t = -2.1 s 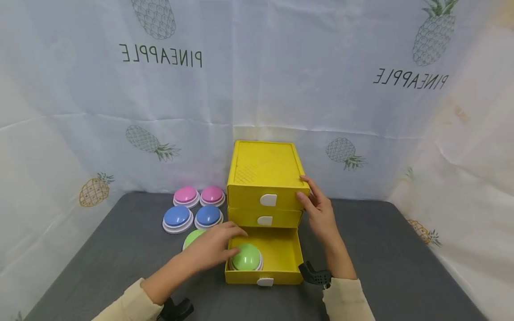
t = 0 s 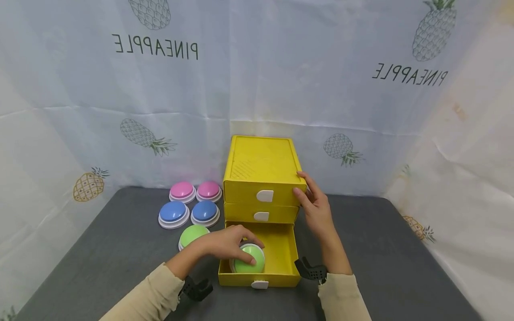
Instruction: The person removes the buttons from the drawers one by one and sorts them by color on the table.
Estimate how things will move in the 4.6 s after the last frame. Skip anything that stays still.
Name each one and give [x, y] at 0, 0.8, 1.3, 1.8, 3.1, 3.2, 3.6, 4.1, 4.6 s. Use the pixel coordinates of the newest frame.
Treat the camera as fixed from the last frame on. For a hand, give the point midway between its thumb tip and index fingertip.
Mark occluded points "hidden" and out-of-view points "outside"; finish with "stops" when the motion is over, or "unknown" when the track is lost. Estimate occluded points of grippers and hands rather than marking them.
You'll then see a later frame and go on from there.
green button with white base: [248, 259] [249, 255] [205, 232] [161, 234] [159, 241] stops
left hand: [258, 260] [256, 251] [207, 225] [160, 225] [154, 231] [154, 231] [152, 233] [155, 231] [187, 237]

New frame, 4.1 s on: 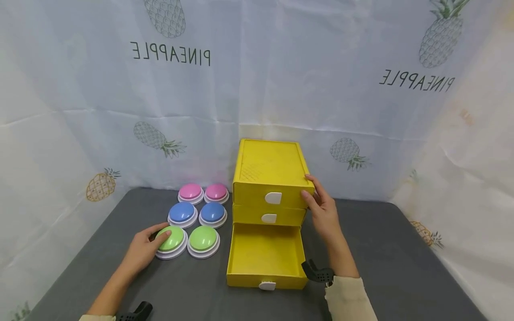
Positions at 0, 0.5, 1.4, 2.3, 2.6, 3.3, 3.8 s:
yellow drawer with white handle: [267, 260] [267, 260] [266, 260] [264, 245] [264, 240] [265, 233] [265, 234]
left hand: [165, 230] [198, 236] [260, 294] [258, 263] [259, 250] [260, 237] [260, 239]
right hand: [305, 184] [304, 183] [305, 183] [303, 189] [305, 191] [304, 189] [305, 197]

